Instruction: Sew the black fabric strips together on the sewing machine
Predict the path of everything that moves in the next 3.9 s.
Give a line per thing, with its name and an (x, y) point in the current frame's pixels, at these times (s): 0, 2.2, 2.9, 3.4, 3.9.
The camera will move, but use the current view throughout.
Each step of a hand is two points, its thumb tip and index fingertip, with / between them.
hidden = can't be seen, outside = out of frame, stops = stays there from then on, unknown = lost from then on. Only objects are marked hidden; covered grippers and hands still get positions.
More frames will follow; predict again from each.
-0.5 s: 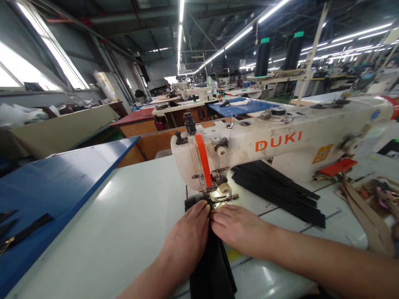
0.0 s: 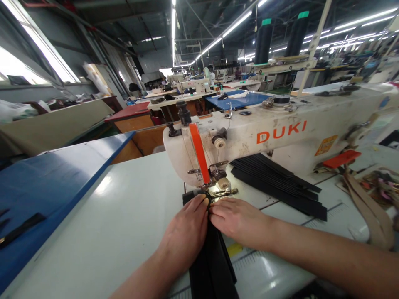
black zipper panel with fabric strip: (211, 249) (209, 251) (209, 251) (207, 252) (205, 239)
left hand: (204, 212)/(212, 204) outside outside outside (219, 289)/(231, 279)
right hand: (214, 223)/(214, 222) (251, 286)/(235, 280) outside outside (243, 290)/(238, 290)

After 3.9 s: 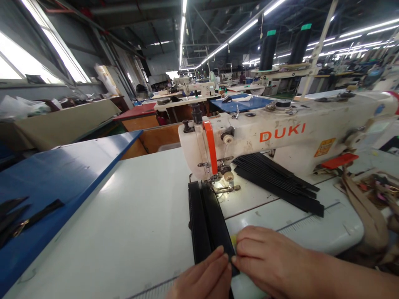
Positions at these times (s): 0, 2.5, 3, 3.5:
black zipper panel with fabric strip: (209, 228) hidden (61, 224) hidden
right hand: (243, 272)/(238, 273) (207, 229)/(186, 212) (203, 239)/(185, 233) (204, 237)/(189, 232)

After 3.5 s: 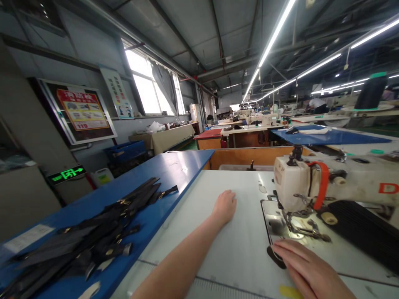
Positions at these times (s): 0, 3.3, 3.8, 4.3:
right hand: (287, 265)/(270, 251) (302, 268)/(289, 258) (398, 238)/(398, 228) outside

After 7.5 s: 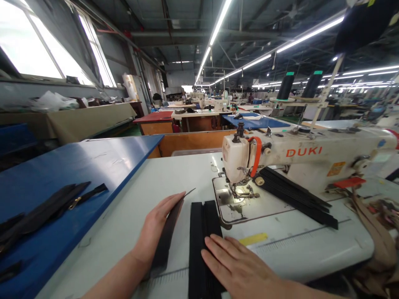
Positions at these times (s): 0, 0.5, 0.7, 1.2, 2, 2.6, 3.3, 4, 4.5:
black zipper panel with gold slider: (203, 245) (206, 252) (206, 251) (208, 257) (212, 249) (210, 249) (211, 252) (211, 240) (216, 242)
black fabric strip: (168, 231) (169, 230) (169, 229) (188, 254) (194, 247) (194, 248) (192, 252) (196, 246) (200, 243)
left hand: (180, 207)/(186, 194) (182, 206)/(187, 195) (182, 207)/(188, 196) (190, 220)/(203, 204) (203, 237)/(213, 216) (205, 240)/(214, 216) (204, 240)/(213, 215) (192, 229)/(207, 214) (195, 230)/(212, 215)
right hand: (217, 286)/(200, 253) outside/(203, 255) outside/(203, 258) outside/(204, 256) outside outside outside (211, 282)/(204, 257) (220, 236)/(213, 223)

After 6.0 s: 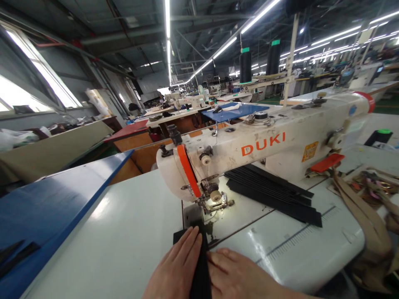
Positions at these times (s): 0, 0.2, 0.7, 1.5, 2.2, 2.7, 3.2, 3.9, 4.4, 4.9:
black zipper panel with gold slider: (195, 271) (195, 271) (196, 270) (197, 282) (197, 283) (197, 282) (199, 284) (197, 291) (206, 267) (205, 268)
black fabric strip: (201, 270) (201, 270) (202, 269) (204, 281) (201, 283) (202, 282) (204, 284) (204, 289) (214, 266) (214, 266)
left hand: (185, 264)/(202, 239) (183, 266)/(204, 239) (185, 264)/(205, 235) (183, 266)/(204, 238) (183, 268)/(204, 237) (184, 269)/(205, 236) (179, 272)/(204, 237) (192, 255)/(205, 236) (200, 235)/(209, 221) (201, 230)/(209, 218)
right hand: (200, 288)/(198, 272) (199, 286)/(199, 276) (199, 286)/(201, 276) (207, 298)/(208, 287) (209, 298)/(209, 288) outside/(208, 286) (209, 289)/(207, 277) (206, 263)/(205, 260) (211, 242)/(210, 241) (211, 238)/(211, 237)

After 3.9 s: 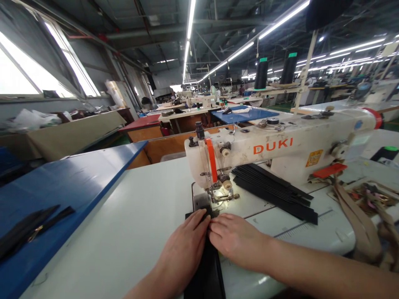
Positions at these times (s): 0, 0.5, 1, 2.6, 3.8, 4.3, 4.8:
black zipper panel with gold slider: (203, 260) (211, 243) (211, 244) (210, 245) (207, 254) (208, 246) (208, 247)
black fabric strip: (209, 260) (218, 244) (218, 244) (222, 243) (213, 254) (213, 246) (213, 247)
left hand: (200, 232)/(212, 220) (208, 217)/(216, 208) (209, 213)/(215, 205) unknown
right hand: (212, 240)/(211, 238) (217, 225)/(216, 224) (217, 222)/(216, 221) (246, 282)/(235, 274) (208, 280)/(212, 270) (212, 259)/(212, 263) (213, 260)/(212, 266)

